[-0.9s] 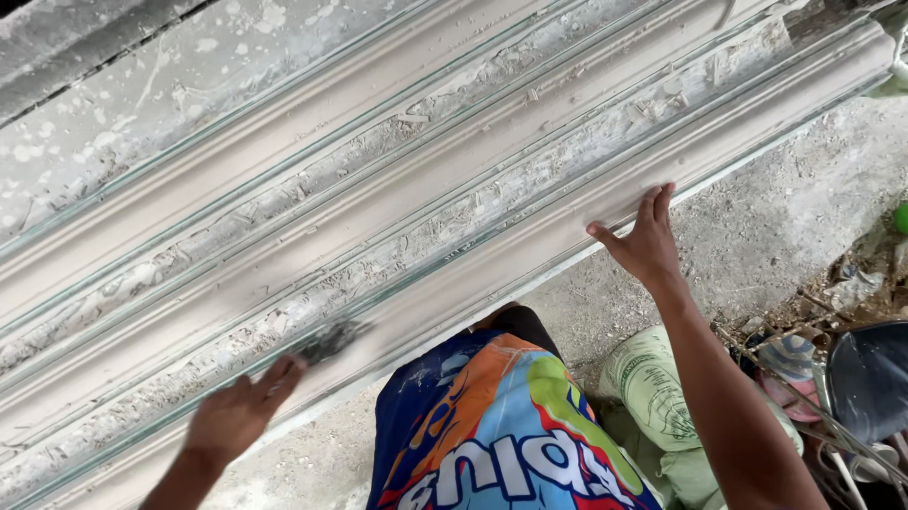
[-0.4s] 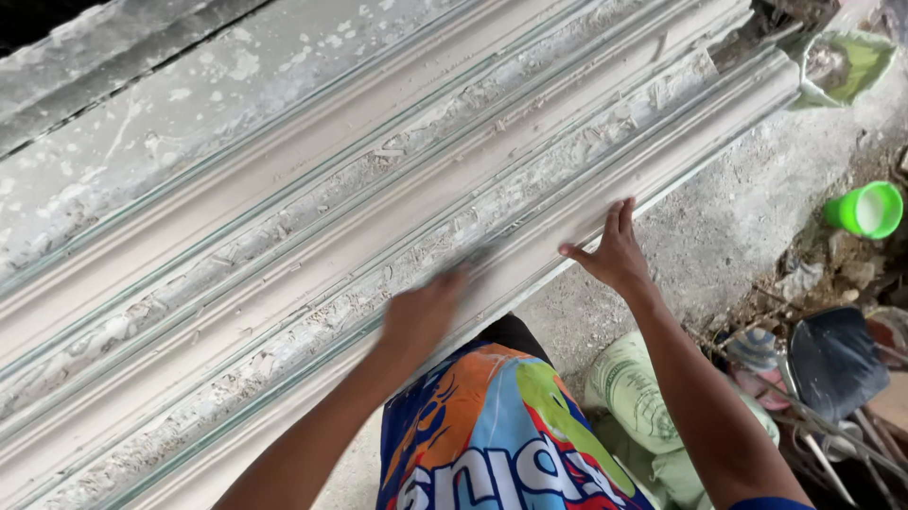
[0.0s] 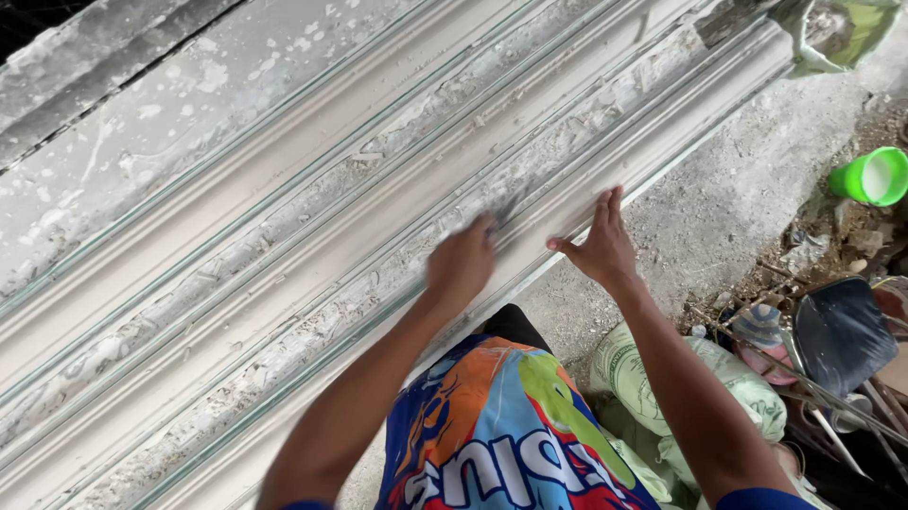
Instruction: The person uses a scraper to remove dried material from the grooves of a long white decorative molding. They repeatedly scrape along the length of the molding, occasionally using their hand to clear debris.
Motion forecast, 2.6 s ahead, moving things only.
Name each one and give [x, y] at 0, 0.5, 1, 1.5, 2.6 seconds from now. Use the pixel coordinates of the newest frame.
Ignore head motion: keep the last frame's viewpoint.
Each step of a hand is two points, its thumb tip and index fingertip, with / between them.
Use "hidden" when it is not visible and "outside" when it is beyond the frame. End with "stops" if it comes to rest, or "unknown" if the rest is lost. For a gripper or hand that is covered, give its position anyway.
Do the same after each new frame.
dark metal scraper: [502, 214] [468, 263] [489, 247] [539, 213] [595, 152]
left hand: [485, 246]/[485, 229] [429, 303]/[464, 276] [456, 295]/[482, 269] [508, 254]/[532, 229] [585, 178]/[573, 168]
right hand: [541, 247]/[606, 193] [549, 242]/[612, 190] [688, 147]/[735, 103] [725, 111]/[782, 61] [731, 91]/[762, 65]

